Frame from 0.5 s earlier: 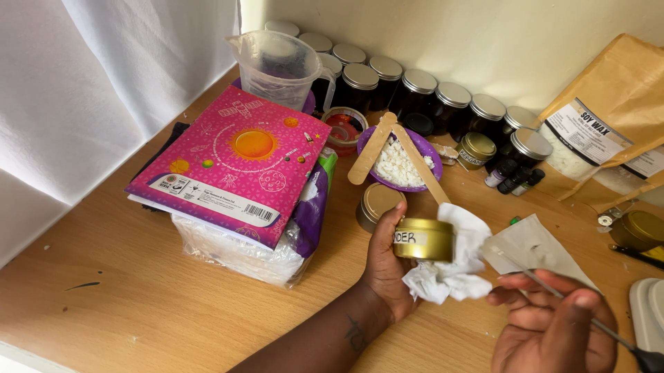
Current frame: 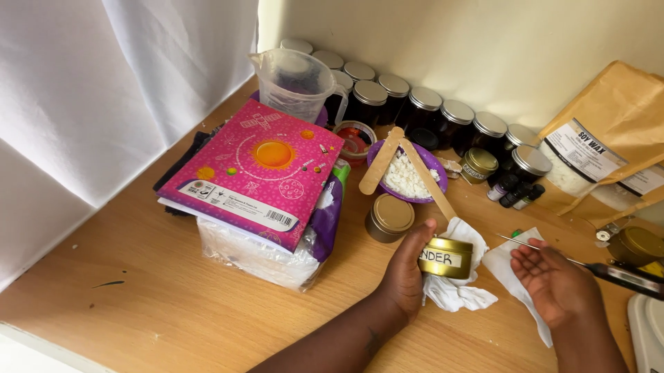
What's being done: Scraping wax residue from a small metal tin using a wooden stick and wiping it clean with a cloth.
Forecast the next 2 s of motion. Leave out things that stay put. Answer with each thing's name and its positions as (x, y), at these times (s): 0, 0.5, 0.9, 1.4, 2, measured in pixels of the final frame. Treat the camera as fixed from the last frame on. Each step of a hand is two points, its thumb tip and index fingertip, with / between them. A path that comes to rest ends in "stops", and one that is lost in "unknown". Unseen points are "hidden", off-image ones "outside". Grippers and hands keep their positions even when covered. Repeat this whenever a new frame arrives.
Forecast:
gold tin labelled lavender: (446, 258) (453, 264) (465, 269) (464, 268) (479, 283)
crumpled white cloth: (460, 284) (466, 290) (471, 298) (457, 229) (472, 244)
black-handled metal probe thermometer: (586, 266) (520, 226) (543, 248) stops
left hand: (432, 221)/(447, 234) (444, 226)/(462, 245) (459, 230)/(486, 258) (478, 301)/(463, 249) (472, 290)/(471, 272)
right hand: (539, 246)/(531, 243) (518, 217)/(512, 225) (527, 252)/(497, 256) (525, 263)/(512, 258) (458, 280)/(476, 270)

